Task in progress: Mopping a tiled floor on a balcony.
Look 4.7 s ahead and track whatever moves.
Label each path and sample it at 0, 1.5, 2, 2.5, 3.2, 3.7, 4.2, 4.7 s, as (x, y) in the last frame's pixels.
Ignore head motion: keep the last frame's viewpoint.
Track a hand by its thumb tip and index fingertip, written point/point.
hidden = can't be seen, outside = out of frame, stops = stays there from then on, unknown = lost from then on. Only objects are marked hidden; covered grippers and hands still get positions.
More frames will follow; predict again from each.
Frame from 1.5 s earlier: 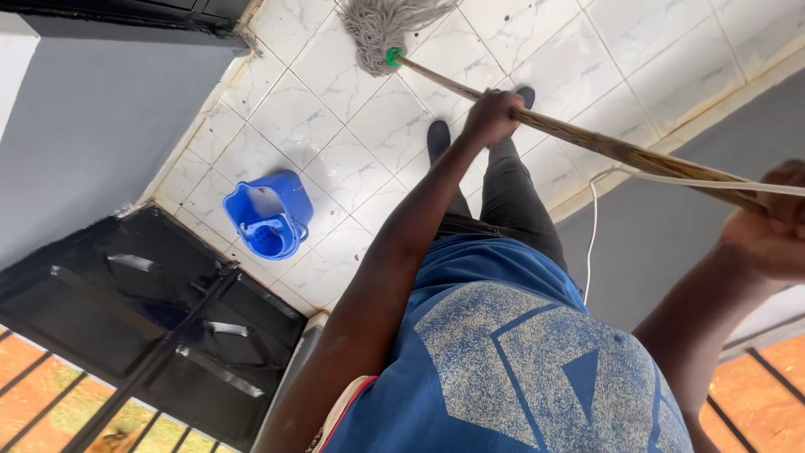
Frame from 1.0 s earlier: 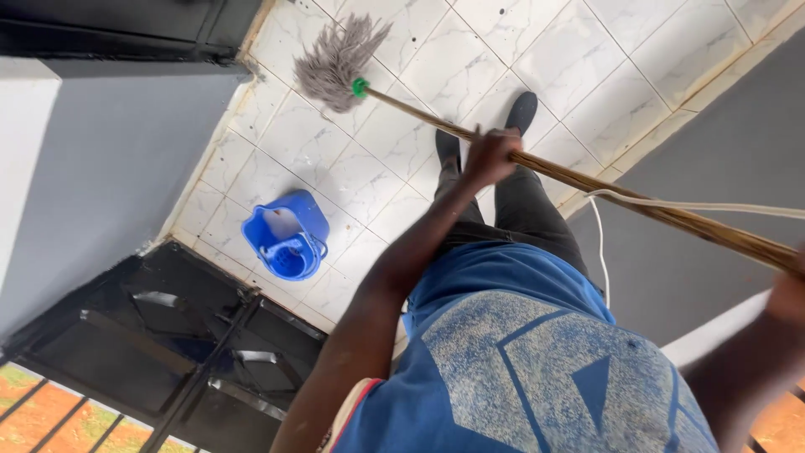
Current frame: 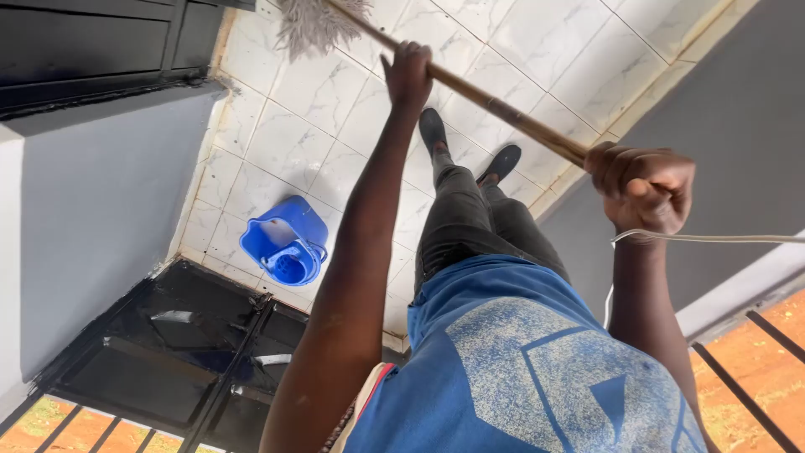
string mop with wooden handle: (448, 79) (609, 213) (542, 222) (549, 223) (523, 193) (520, 211) (525, 196) (462, 226)
left hand: (427, 66)/(428, 59) (586, 206)/(594, 206) (529, 190)/(531, 191) (535, 190)/(538, 199) (517, 154)/(521, 155) (517, 174)/(518, 173) (515, 162)/(516, 160) (438, 200)/(442, 195)

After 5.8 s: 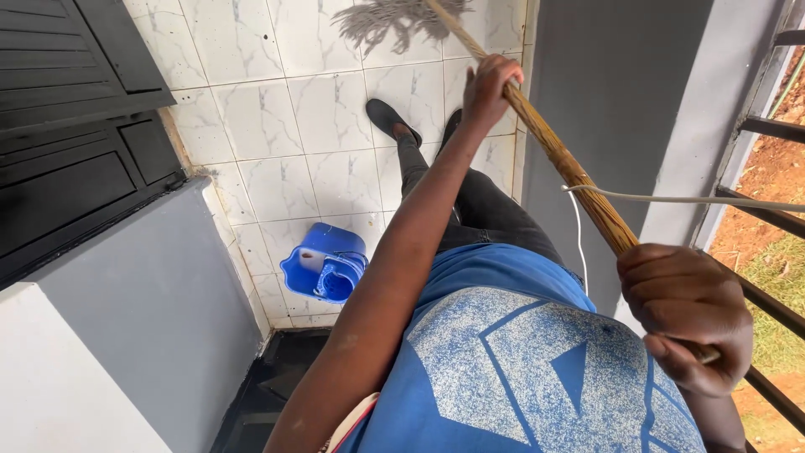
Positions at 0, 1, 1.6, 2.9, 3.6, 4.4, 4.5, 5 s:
string mop with wooden handle: (526, 112) (531, 109) (606, 58) (410, 112) (379, 156) (322, 16) outside outside
left hand: (510, 83)/(514, 79) (507, 91)/(508, 95) (557, 47)/(569, 40) (407, 116)/(418, 113) (373, 159)/(376, 159) outside/(352, 3) outside outside
right hand: (646, 344)/(663, 338) outside/(786, 268) (786, 277)/(720, 280) (665, 192)/(619, 219) (654, 215)/(609, 238) (441, 106)/(452, 142) (452, 63)/(462, 103) (313, 10)/(360, 57)

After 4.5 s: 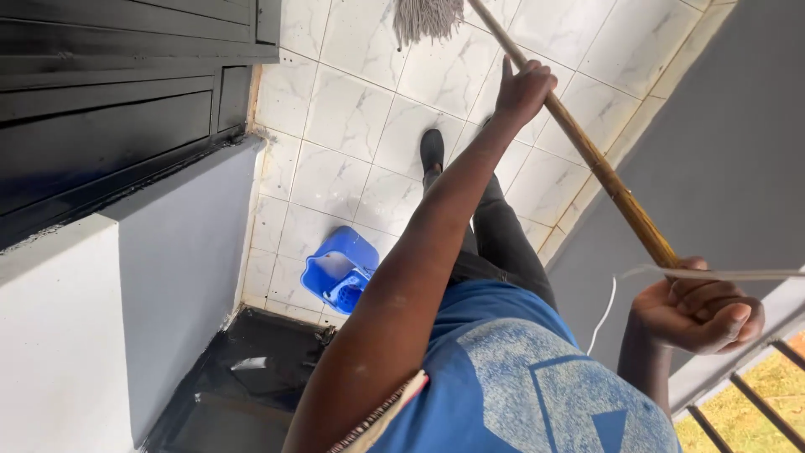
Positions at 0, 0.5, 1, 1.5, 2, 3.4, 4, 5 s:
string mop with wooden handle: (562, 116) (554, 96) (571, 135) (549, 124) (596, 166) (677, 200) (781, 200) (694, 273)
left hand: (546, 90)/(547, 96) (520, 57)/(523, 58) (538, 106)/(541, 110) (507, 90)/(513, 90) (560, 129)/(567, 125) (611, 178)/(605, 177) (696, 173)/(698, 170) (662, 252)/(668, 254)
right hand: (747, 304)/(718, 319) (721, 252)/(695, 272) (771, 319)/(735, 334) (690, 311)/(674, 317) (671, 399)/(694, 415) outside outside outside

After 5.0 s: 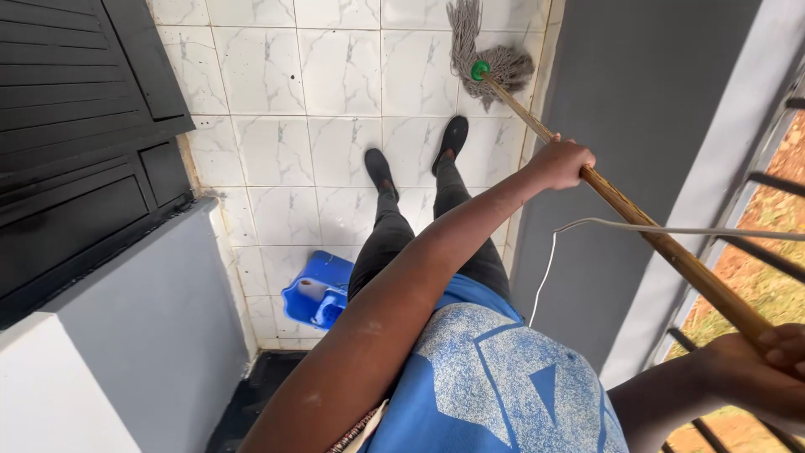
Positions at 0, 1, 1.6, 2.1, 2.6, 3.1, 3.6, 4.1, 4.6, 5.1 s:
string mop with wooden handle: (601, 186) (471, 167) (441, 196) (551, 237) (580, 272) (514, 253) (347, 210) (269, 209) (258, 231) (371, 229)
left hand: (577, 175)/(583, 174) (451, 165)/(459, 158) (438, 177)/(438, 176) (542, 206)/(540, 202) (559, 251)/(566, 248) (492, 226)/(503, 223) (361, 180)/(359, 181) (303, 169)/(301, 174) (297, 184)/(291, 187) (357, 233)/(353, 232)
right hand: outside/(795, 375) (705, 242)/(682, 247) (608, 351)/(597, 356) outside outside (713, 408)/(674, 412) (445, 311)/(464, 324) (301, 259)/(343, 268) (241, 292)/(262, 283) unknown

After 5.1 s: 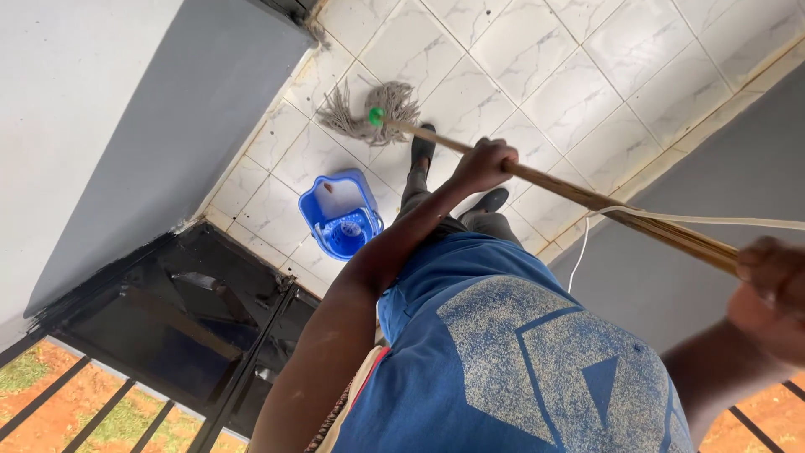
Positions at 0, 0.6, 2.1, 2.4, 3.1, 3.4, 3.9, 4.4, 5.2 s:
string mop with wooden handle: (531, 175) (496, 121) (556, 186) (530, 189) (551, 250) (573, 284) (577, 326) (533, 310) (499, 265)
left hand: (510, 169)/(508, 165) (479, 102)/(485, 90) (540, 175)/(545, 174) (513, 177)/(517, 173) (516, 217)/(520, 218) (542, 247)/(548, 250) (551, 295)/(556, 297) (519, 294)/(521, 296) (482, 240)/(491, 238)

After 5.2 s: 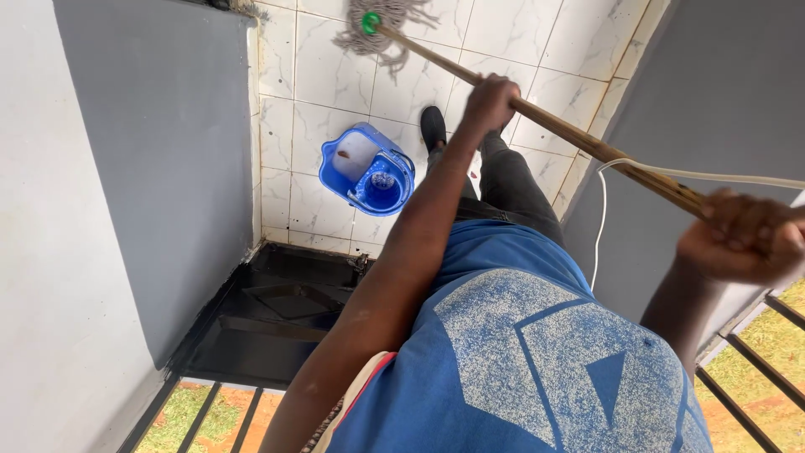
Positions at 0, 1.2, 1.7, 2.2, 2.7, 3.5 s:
string mop with wooden handle: (535, 115) (485, 131) (524, 125) (577, 147) (582, 168) (616, 185)
left hand: (510, 106)/(518, 97) (463, 119)/(469, 118) (509, 113)/(511, 105) (558, 137)/(562, 132) (554, 156)/(562, 150) (562, 161)/(569, 156)
right hand: (799, 232)/(766, 241) (711, 218)/(700, 228) (699, 300)/(690, 302) (673, 352)/(653, 345) (755, 374)/(719, 354) (799, 358)/(773, 362)

